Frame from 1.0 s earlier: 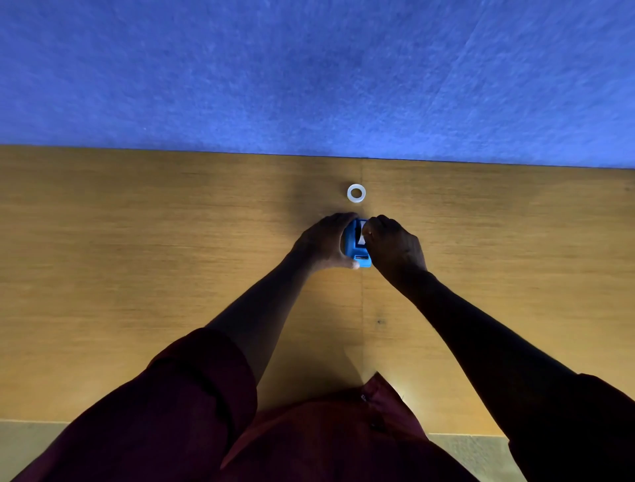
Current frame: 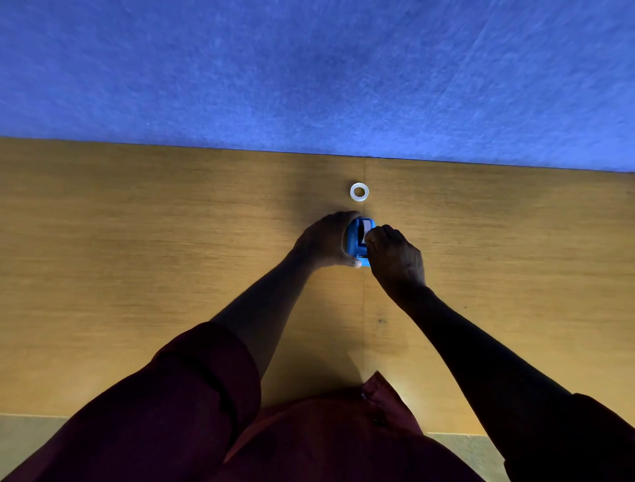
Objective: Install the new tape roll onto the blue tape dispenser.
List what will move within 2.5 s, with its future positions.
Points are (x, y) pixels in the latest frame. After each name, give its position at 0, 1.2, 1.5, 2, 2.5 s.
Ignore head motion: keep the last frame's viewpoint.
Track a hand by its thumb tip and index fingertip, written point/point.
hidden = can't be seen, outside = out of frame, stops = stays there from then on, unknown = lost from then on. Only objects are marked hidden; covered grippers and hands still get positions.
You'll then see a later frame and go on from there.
left hand: (360, 267)/(361, 217) (361, 266)/(359, 216) (361, 267)/(358, 215) (357, 265)/(356, 215) (349, 270)/(349, 209)
right hand: (379, 252)/(376, 247) (373, 264)/(372, 263) (371, 265)/(371, 264) (376, 272)/(369, 261) (384, 279)/(376, 270)

